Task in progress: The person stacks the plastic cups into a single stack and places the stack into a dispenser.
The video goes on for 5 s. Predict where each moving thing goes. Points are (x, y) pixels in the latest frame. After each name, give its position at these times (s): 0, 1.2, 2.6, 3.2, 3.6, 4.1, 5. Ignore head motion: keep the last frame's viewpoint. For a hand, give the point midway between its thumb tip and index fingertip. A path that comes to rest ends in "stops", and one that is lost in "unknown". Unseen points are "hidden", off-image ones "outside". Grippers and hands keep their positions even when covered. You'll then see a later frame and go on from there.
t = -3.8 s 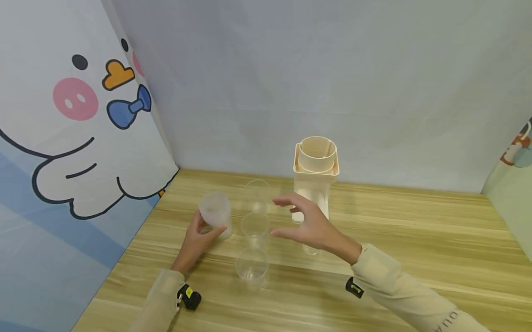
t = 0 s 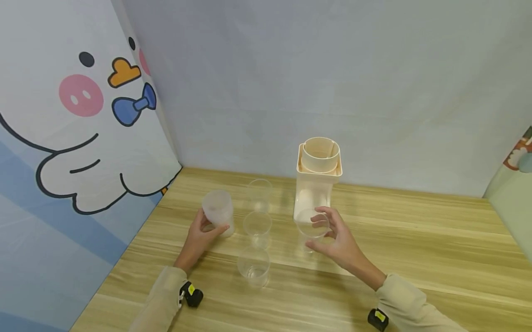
clear plastic cup: (313, 231) (287, 206) (248, 189) (235, 185) (223, 183) (218, 184) (216, 201)
right hand: (305, 222) (284, 199) (250, 180) (235, 177) (224, 175) (217, 176) (215, 194)

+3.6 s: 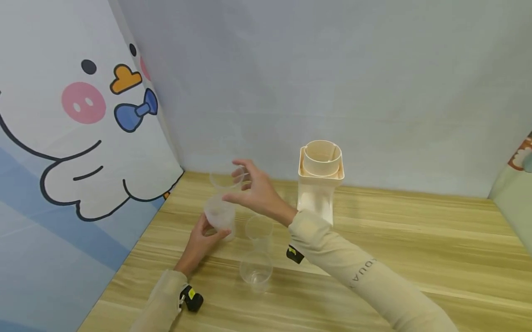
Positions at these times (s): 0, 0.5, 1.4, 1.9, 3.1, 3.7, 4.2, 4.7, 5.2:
clear plastic cup: (227, 186) (221, 188) (219, 206) (220, 210) hidden hidden hidden hidden hidden
right hand: (227, 179) (220, 179) (218, 197) (221, 201) (227, 208) (240, 224) (251, 237) (259, 252) (260, 262)

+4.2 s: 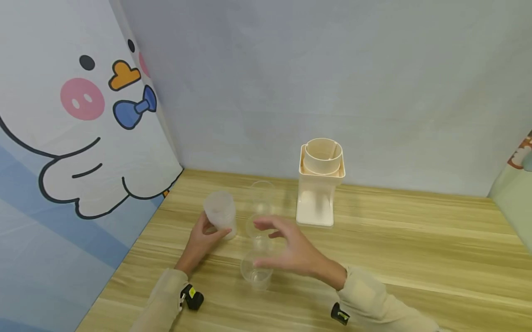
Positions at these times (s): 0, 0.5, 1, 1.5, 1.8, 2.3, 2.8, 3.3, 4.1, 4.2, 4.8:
clear plastic cup: (257, 269) (257, 269) (257, 269) (257, 269) (258, 268) (259, 262) (259, 255) (256, 248) (248, 229) (247, 225) (240, 212)
right hand: (251, 236) (260, 250) (261, 260) (258, 260) (257, 259) (258, 254) (258, 248) (255, 242) (248, 224) (247, 221) (241, 209)

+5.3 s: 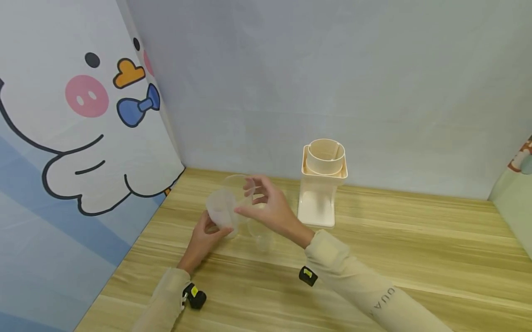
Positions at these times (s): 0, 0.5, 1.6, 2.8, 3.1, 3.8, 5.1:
clear plastic cup: (237, 196) (228, 186) (222, 192) (224, 206) (224, 206) hidden hidden
right hand: (239, 191) (230, 179) (223, 183) (226, 198) (229, 198) (240, 205) (263, 218)

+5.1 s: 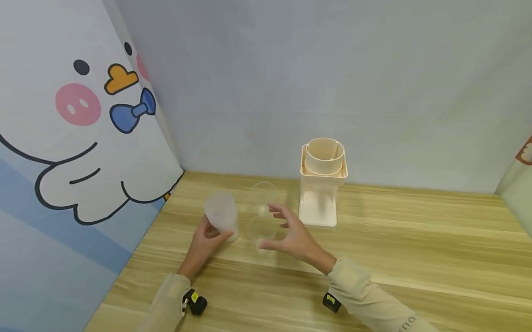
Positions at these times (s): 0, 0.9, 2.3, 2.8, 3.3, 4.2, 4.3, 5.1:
clear plastic cup: (263, 232) (262, 232) (259, 213) (252, 203) (238, 192) (217, 185) (216, 185) (216, 190)
right hand: (261, 220) (260, 227) (256, 210) (250, 200) (239, 190) (218, 175) (217, 175) (216, 182)

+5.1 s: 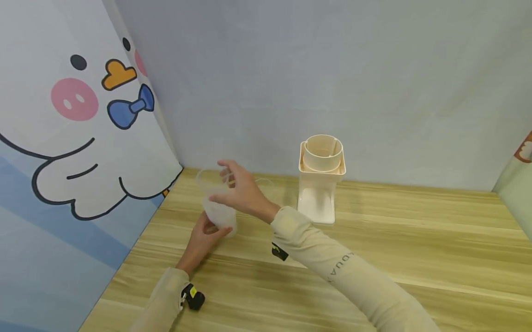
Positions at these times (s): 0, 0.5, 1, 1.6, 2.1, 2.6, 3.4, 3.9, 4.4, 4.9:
clear plastic cup: (214, 187) (215, 197) (218, 203) (219, 205) hidden hidden hidden hidden hidden hidden
right hand: (214, 179) (215, 187) (217, 195) (222, 197) (238, 190) (255, 186) (262, 189) stops

